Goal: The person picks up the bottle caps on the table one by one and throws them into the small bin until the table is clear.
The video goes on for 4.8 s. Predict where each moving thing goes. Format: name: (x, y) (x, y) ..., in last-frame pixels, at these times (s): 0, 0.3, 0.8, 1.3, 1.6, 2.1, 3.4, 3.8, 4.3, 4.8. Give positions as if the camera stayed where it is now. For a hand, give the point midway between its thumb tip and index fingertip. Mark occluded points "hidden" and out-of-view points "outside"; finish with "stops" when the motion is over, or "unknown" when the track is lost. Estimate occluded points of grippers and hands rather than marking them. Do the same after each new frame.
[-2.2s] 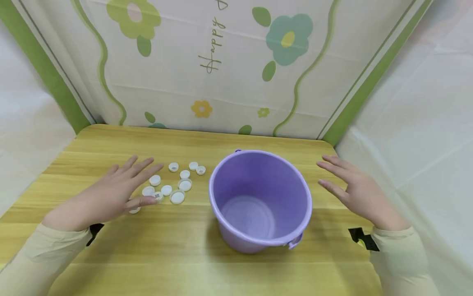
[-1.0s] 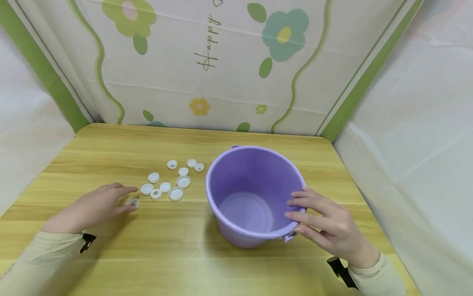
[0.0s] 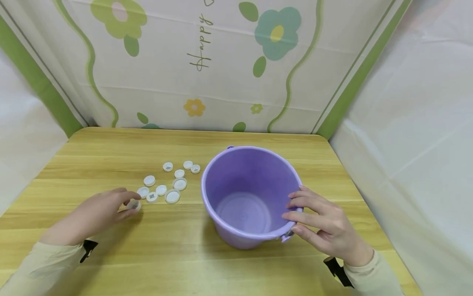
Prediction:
white bottle cap with dark code inside: (133, 204) (147, 198) (157, 189) (172, 172) (188, 154) (217, 142) (258, 164) (242, 210) stops
left hand: (137, 208) (148, 202) (160, 188) (175, 173) (191, 158) (218, 146) (257, 168) (260, 169) (230, 145) (197, 154)

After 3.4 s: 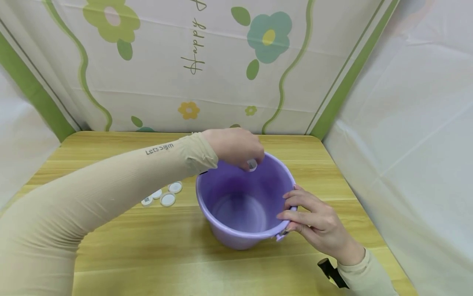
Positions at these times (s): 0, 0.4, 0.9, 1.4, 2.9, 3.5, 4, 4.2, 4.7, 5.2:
white bottle cap with dark code inside: (252, 164) (238, 210) stops
left hand: (251, 169) (254, 170) (225, 147) (191, 156) (138, 199) (142, 202) (137, 204) stops

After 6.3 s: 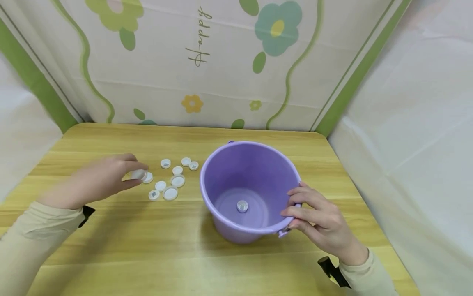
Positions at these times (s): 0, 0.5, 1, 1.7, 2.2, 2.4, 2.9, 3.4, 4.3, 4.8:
plain white bottle cap: (139, 175) (173, 159) (207, 147) (241, 155) (249, 157) (251, 156) (252, 206) stops
left hand: (141, 179) (175, 165) (208, 153) (242, 161) (250, 161) (252, 161) (250, 153) (213, 140) (158, 167) (140, 174)

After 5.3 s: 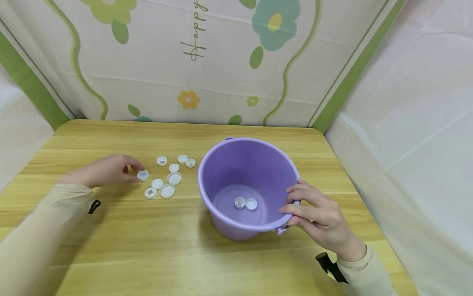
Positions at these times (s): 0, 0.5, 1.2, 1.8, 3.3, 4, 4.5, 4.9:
plain white bottle cap: (143, 175) (143, 175) (144, 175) (145, 176) (139, 165) (167, 149) (199, 145) (231, 145)
left hand: (140, 178) (145, 178) (144, 180) (145, 179) (141, 168) (169, 154) (200, 150) (232, 153)

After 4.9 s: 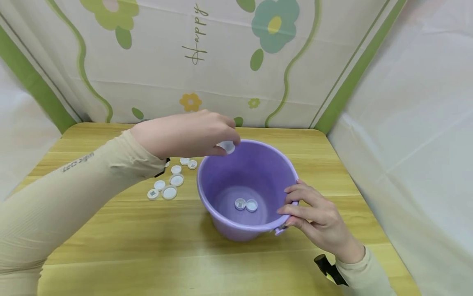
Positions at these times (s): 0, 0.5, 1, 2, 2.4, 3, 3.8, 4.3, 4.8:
plain white bottle cap: (227, 146) (244, 156) (251, 161) (249, 194) stops
left hand: (229, 155) (244, 160) (251, 162) (239, 154) (201, 142) (172, 162) (151, 190) (155, 199) (151, 197)

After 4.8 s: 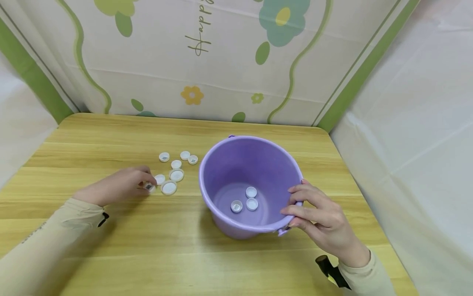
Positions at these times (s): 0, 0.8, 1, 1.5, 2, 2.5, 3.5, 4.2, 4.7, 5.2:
white bottle cap with dark square code: (150, 187) (141, 182) (142, 173) (156, 158) (191, 151) (234, 143) (249, 144) (248, 162) (239, 186) (239, 186)
left hand: (150, 193) (142, 187) (143, 178) (157, 163) (191, 156) (236, 150) (252, 152) (254, 154) (247, 144) (212, 129)

